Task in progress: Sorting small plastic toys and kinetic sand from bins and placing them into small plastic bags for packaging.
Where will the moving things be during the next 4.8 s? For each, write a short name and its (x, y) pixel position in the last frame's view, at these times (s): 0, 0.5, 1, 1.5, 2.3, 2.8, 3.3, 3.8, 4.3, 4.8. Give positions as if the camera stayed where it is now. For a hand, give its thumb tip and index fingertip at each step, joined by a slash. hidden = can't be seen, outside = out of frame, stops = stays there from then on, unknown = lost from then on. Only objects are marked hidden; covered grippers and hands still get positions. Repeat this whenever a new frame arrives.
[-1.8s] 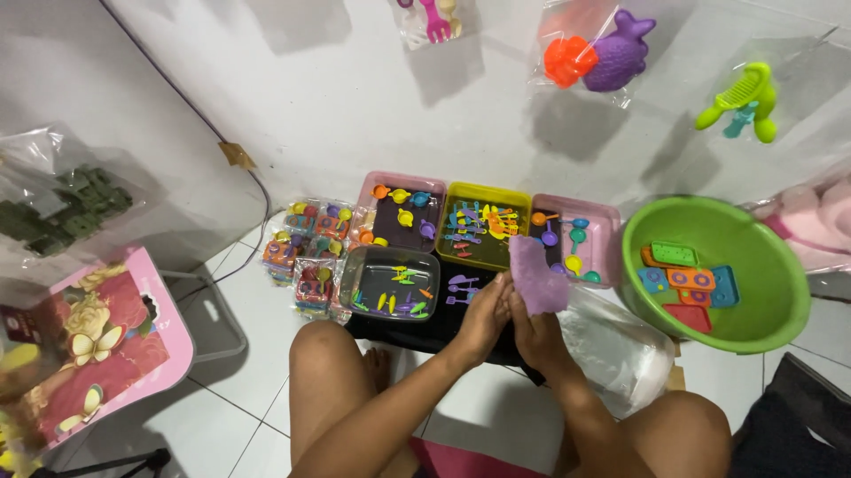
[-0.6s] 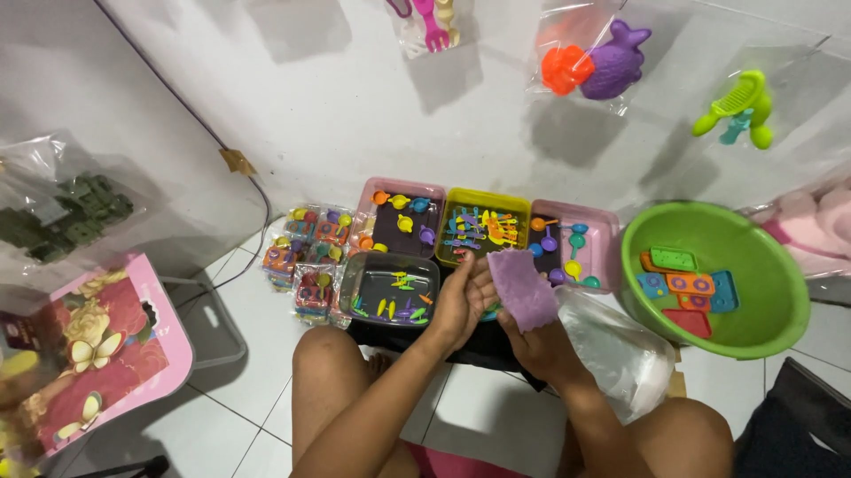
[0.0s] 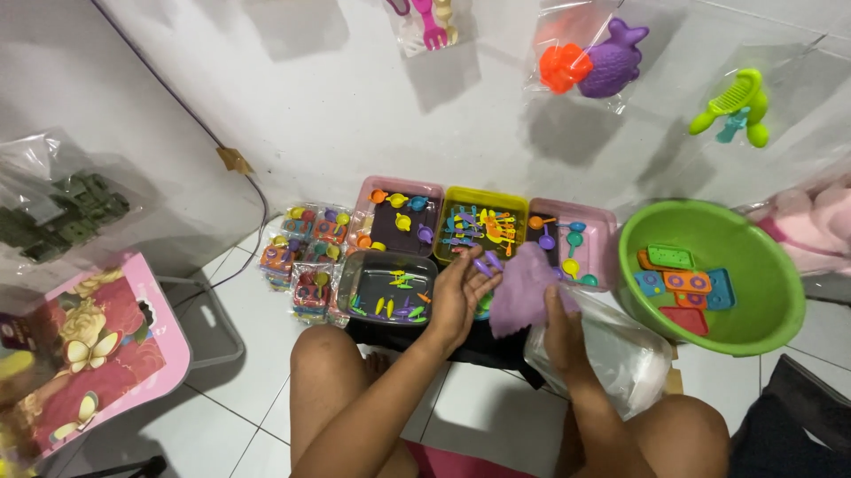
left hand: (463, 253)/(480, 250) (477, 255)/(500, 255) (483, 259)/(504, 261) (482, 263)/(501, 272) (490, 268)/(506, 266) (474, 258)/(497, 260) (483, 271)/(490, 255) (497, 283)/(503, 266) stops
right hand: (535, 291)/(528, 286) (501, 314)/(508, 285) (502, 313)/(505, 283) (493, 320)/(500, 297) (503, 309)/(509, 285) (499, 316)/(510, 292) (501, 302)/(508, 289) (497, 306)/(507, 303) (495, 313)/(504, 295) (501, 309)/(519, 285)

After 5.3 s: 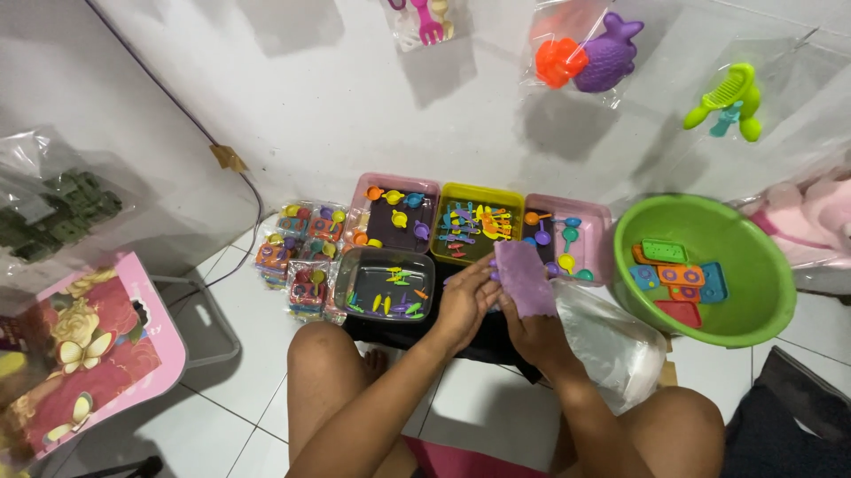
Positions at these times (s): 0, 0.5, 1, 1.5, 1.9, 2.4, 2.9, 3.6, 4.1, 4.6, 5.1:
lilac cloth with zigzag edges: (524, 278) (512, 285) (521, 275) (512, 287) (523, 283) (552, 273) (582, 274) (577, 275) (572, 274) (549, 282) (527, 285)
small purple toy vegetables: (493, 270) hidden hidden hidden (488, 276) (475, 272) (483, 278) (492, 284) (492, 284) (492, 284) hidden
small light green toy vegetables: (399, 279) (399, 279) (399, 279) (399, 279) (399, 279) (399, 279) (399, 279) hidden hidden (469, 260) (526, 273)
left hand: (484, 272)/(495, 253) (481, 266)/(491, 251) (490, 270)/(502, 258) (472, 259)/(493, 258) (476, 261)/(494, 260) (465, 267)/(470, 257) (465, 278)/(455, 266) (393, 274)/(391, 275) (394, 286)/(394, 285) (453, 256)/(456, 248) (517, 273)/(523, 266)
right hand: (498, 301)/(506, 283) (488, 300)/(503, 282) (493, 295)/(506, 288) (485, 308)/(494, 292) (495, 307)/(507, 292) (569, 281)/(570, 262) (627, 257)/(609, 256) (631, 263)/(610, 253) (629, 264)/(607, 256) (598, 266)/(589, 258) (528, 298)/(536, 273)

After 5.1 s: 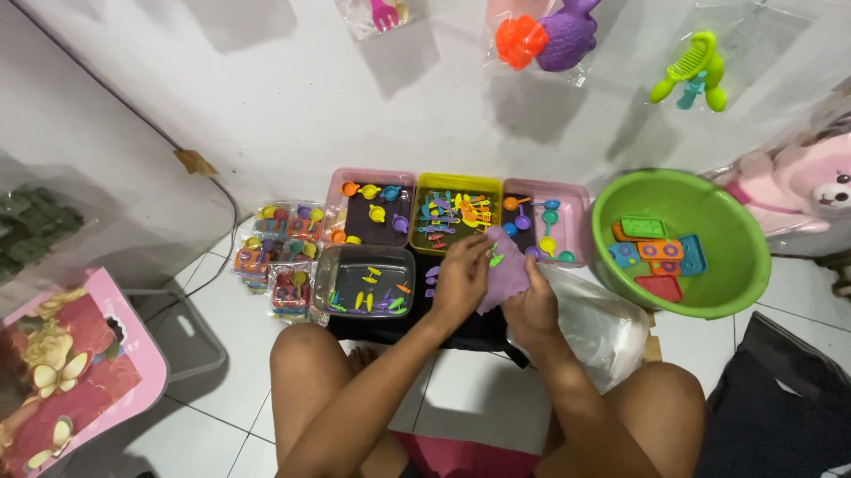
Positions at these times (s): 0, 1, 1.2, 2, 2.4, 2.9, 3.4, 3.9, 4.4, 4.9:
lilac cloth with zigzag edges: (505, 270) (499, 265) (497, 264) (497, 267) (502, 266) (508, 265) (497, 264) (483, 273) (492, 268) (504, 271)
small light green toy vegetables: (496, 258) hidden hidden (465, 260) (469, 264) (466, 255) (471, 267) (467, 261) (464, 255) (461, 249)
left hand: (491, 258)/(497, 251) (451, 237)/(483, 246) (457, 240)/(485, 252) (450, 238)/(471, 246) (456, 241)/(478, 254) (453, 243)/(469, 243) (464, 247)/(480, 254) (441, 227)/(461, 248) (458, 242)/(480, 263) (446, 238)/(460, 237)
right hand: (507, 282)/(513, 257) (473, 293)/(482, 275) (470, 288)/(481, 298) (469, 287)/(489, 296) (470, 289)/(485, 277) (488, 276)/(501, 274) (479, 282)/(488, 294) (473, 292)/(477, 269) (470, 291)/(476, 273) (501, 284)/(497, 289)

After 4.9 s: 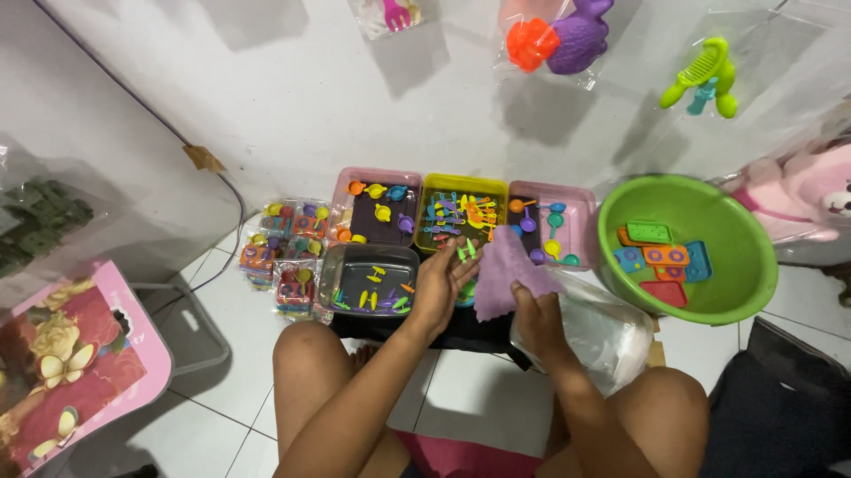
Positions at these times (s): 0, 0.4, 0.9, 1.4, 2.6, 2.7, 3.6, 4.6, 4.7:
lilac cloth with zigzag edges: (509, 274) (501, 271) (485, 281) (490, 280) (529, 262) (508, 268) (344, 200) (362, 211) (367, 209)
small light green toy vegetables: (467, 251) (476, 272) hidden hidden hidden hidden (444, 269) stops
small green toy pot: hidden hidden hidden hidden (472, 289) (472, 290) (468, 291) (495, 289) (495, 289)
left hand: (451, 239)/(465, 238) (471, 258)/(483, 259) (451, 243)/(471, 252) (457, 248)/(472, 258) (471, 245)/(472, 249) (450, 229)/(472, 234) (290, 203)/(310, 186) (354, 197)/(353, 201) (360, 192)/(356, 196)
right hand: (506, 287)/(502, 291) (483, 289)/(490, 284) (475, 297)/(476, 288) (475, 298)/(482, 302) (553, 278)/(550, 261) (536, 278)/(535, 265) (471, 304)/(468, 295) (543, 244)/(546, 242) (538, 248)/(540, 249)

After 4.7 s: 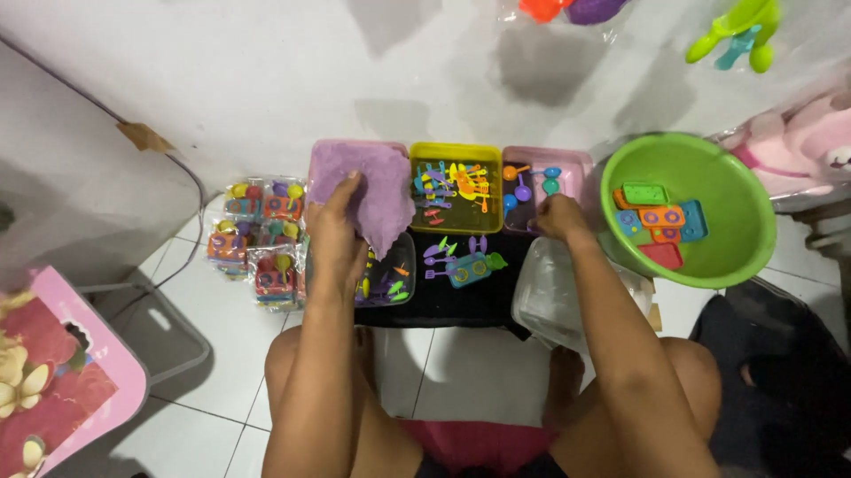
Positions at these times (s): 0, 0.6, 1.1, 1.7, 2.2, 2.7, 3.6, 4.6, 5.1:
lilac cloth with zigzag edges: (368, 191) (385, 190) (424, 195) (513, 234) (456, 195) (442, 185) (437, 181) (503, 274) (505, 298)
purple toy frying pan: (535, 226) (545, 203) (543, 221) (519, 217) (553, 199) hidden hidden (541, 225) (541, 225)
orange toy frying pan: (511, 173) (511, 173) (511, 173) (511, 173) (511, 173) (511, 173) (513, 195) (513, 259) (508, 272)
left hand: (359, 171)/(354, 176) (375, 166)/(371, 172) (414, 176)/(417, 182) (459, 205)/(499, 217) (416, 170)/(441, 174) (391, 168)/(409, 165) (393, 167)/(413, 164) (492, 256)/(498, 251) (498, 273)/(493, 271)
right hand: (540, 216)/(541, 217) (550, 203)/(552, 202) (552, 221)/(557, 210) (530, 227)/(535, 224) (577, 201)/(568, 199) (519, 213)/(509, 197) (514, 201)/(521, 187) (520, 276)/(514, 270) (517, 292)/(516, 284)

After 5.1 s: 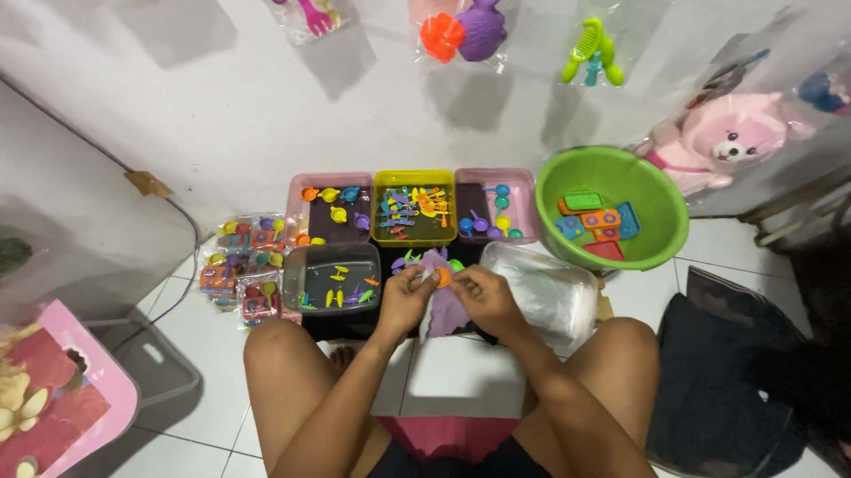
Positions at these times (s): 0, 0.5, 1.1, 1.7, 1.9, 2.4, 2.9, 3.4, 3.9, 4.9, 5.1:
lilac cloth with zigzag edges: (443, 300) (437, 282) (434, 257) (426, 274) (424, 275) (425, 271) (418, 251) (414, 291) (424, 261) (420, 249) (424, 251)
orange toy frying pan: (443, 276) (446, 268) (438, 247) hidden hidden hidden hidden hidden hidden hidden hidden
left hand: (435, 278)/(431, 277) (431, 285)/(432, 257) (419, 270)/(427, 242) (422, 266)/(426, 263) (420, 270)/(431, 257) (415, 267)/(430, 252) (415, 252)/(418, 238) (411, 284)/(420, 285) (421, 262)/(420, 247) (412, 255)/(413, 243) (413, 249)/(413, 244)
right hand: (452, 292)/(450, 285) (456, 276)/(455, 273) (450, 260)/(447, 259) (451, 269)/(448, 266) (448, 271)/(444, 269) (445, 265)/(444, 267) (438, 266)/(432, 267) (428, 276)/(423, 275) (441, 276)/(436, 277) (440, 274)/(430, 269) (429, 270)/(425, 279)

